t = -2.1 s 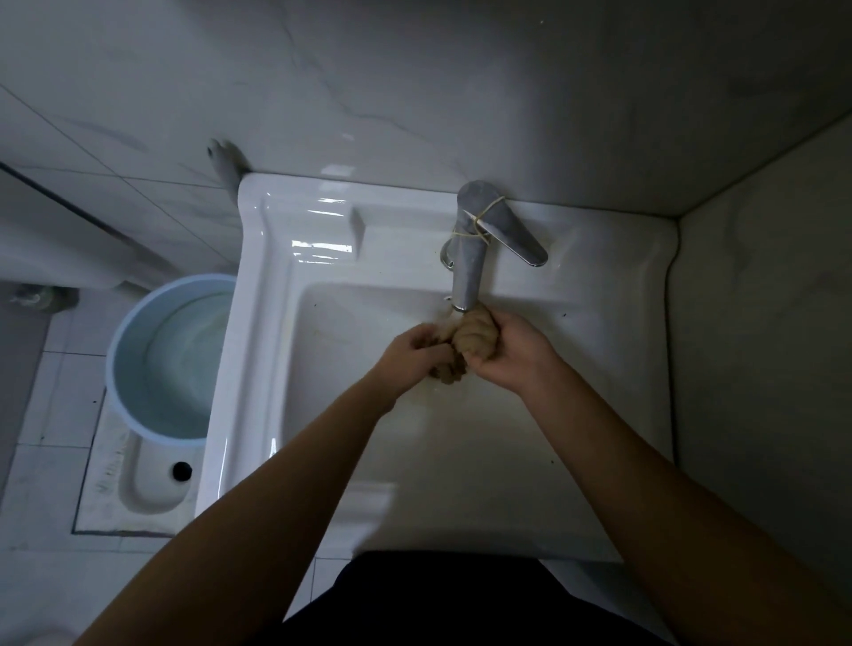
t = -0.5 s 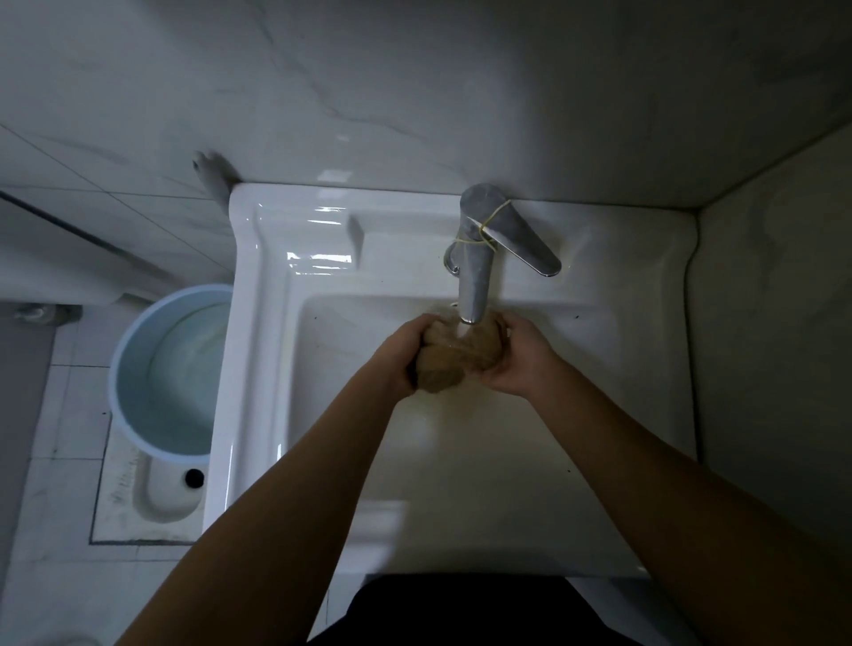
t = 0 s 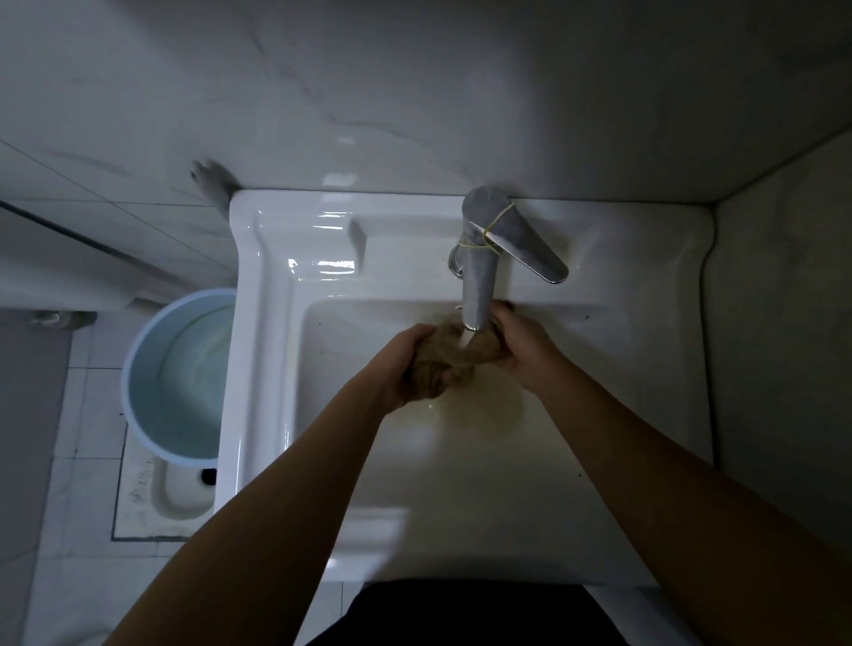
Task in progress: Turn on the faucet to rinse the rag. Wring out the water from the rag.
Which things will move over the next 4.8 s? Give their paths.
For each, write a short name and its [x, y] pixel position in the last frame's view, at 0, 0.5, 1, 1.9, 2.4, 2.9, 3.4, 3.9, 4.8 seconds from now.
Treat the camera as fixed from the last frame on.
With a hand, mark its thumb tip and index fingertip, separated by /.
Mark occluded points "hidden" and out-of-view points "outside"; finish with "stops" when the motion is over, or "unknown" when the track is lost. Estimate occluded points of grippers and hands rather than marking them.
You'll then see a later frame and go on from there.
brown rag: [449, 357] [482, 358] [451, 359] [456, 353] [444, 350] [436, 371] [395, 443] [473, 450] [440, 446]
left hand: [436, 331]/[454, 347] [455, 324]/[465, 336] [427, 321]/[436, 335] [431, 320]/[438, 336] [445, 343]/[455, 342] [423, 364]/[437, 359] [382, 437]/[391, 418] [443, 444]/[460, 434] [400, 367]/[434, 427]
right hand: [478, 308]/[468, 323] [486, 321]/[470, 329] [467, 345]/[456, 349] [476, 311]/[468, 328] [498, 325]/[485, 326] [560, 265]/[531, 288] [554, 290]/[531, 319] [497, 403]/[454, 417] [478, 415]/[469, 400]

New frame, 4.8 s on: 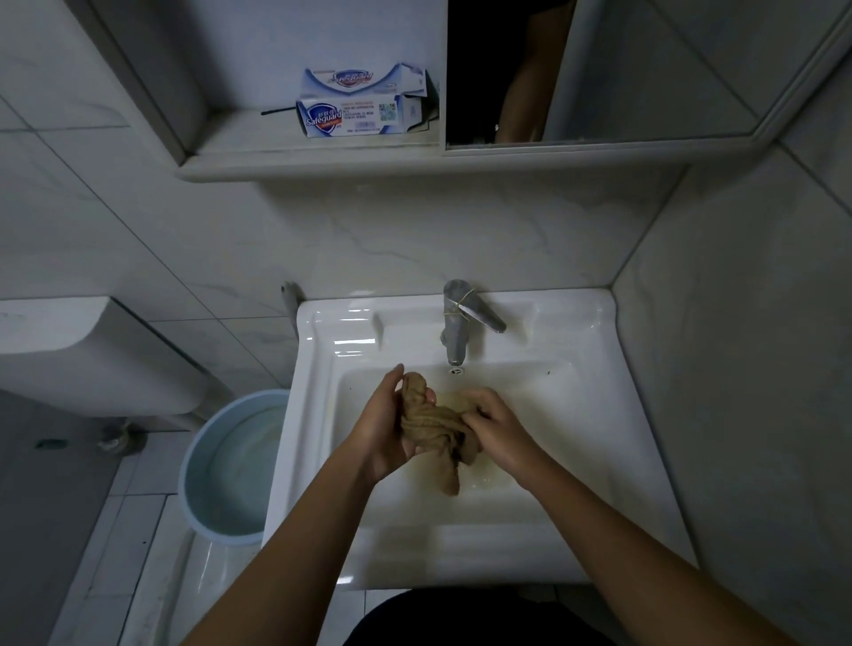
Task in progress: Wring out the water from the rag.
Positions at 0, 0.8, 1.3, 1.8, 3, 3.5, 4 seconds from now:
brown rag: [437, 429] [457, 409] [462, 419] [443, 411] [452, 420] [454, 429] [467, 444]
left hand: [406, 369]/[429, 398] [467, 434]/[473, 403] [427, 422]/[441, 384] [433, 436]/[430, 430] [456, 448]/[439, 445] [463, 457]/[446, 465] [445, 449]/[461, 456]
right hand: [463, 414]/[456, 404] [456, 379]/[425, 402] [428, 418]/[427, 426] [452, 430]/[457, 421] [455, 424]/[465, 418] [458, 435]/[463, 421] [475, 455]/[479, 449]

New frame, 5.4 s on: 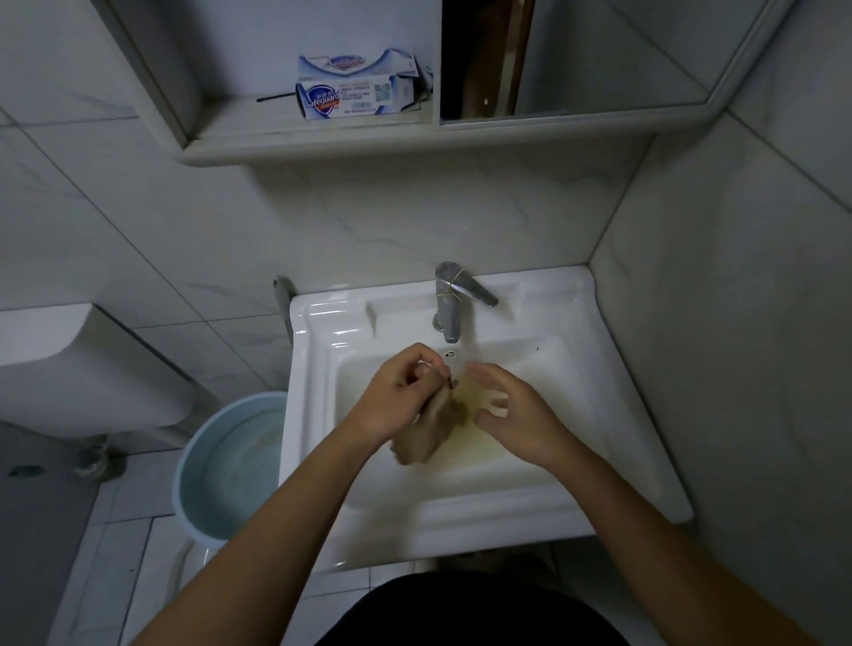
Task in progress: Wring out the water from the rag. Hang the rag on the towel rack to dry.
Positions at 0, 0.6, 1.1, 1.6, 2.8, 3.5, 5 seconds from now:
brown rag: [427, 426] [453, 470] outside outside outside outside outside
left hand: [439, 370]/[441, 379] [395, 423]/[399, 434] outside outside outside outside outside
right hand: [471, 414]/[462, 372] [452, 427]/[478, 445] outside outside outside outside outside

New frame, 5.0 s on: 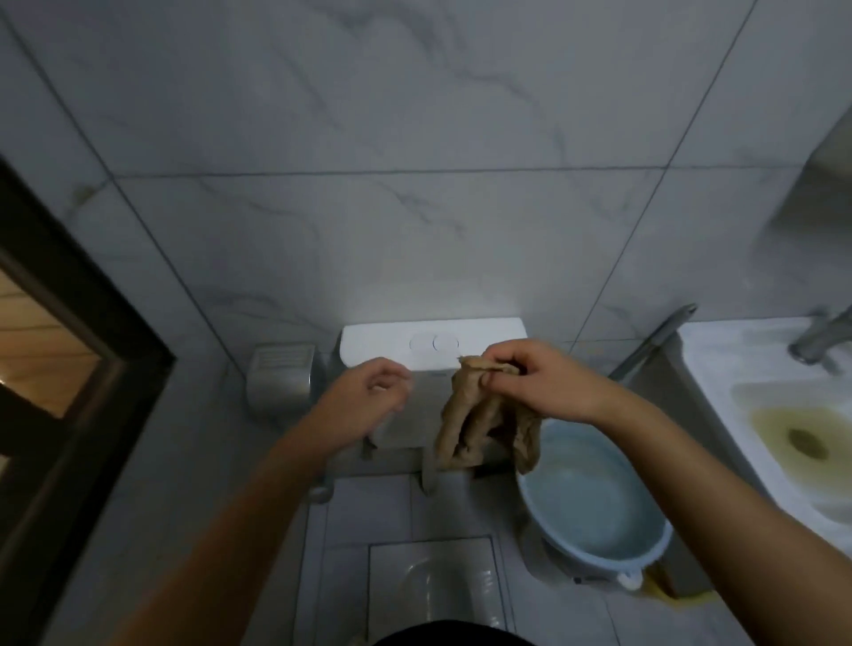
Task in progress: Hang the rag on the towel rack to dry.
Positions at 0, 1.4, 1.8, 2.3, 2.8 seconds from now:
brown rag: [486, 416] outside hidden hidden hidden
left hand: [411, 388]/[413, 380] outside unknown
right hand: [485, 377]/[482, 388] outside unknown

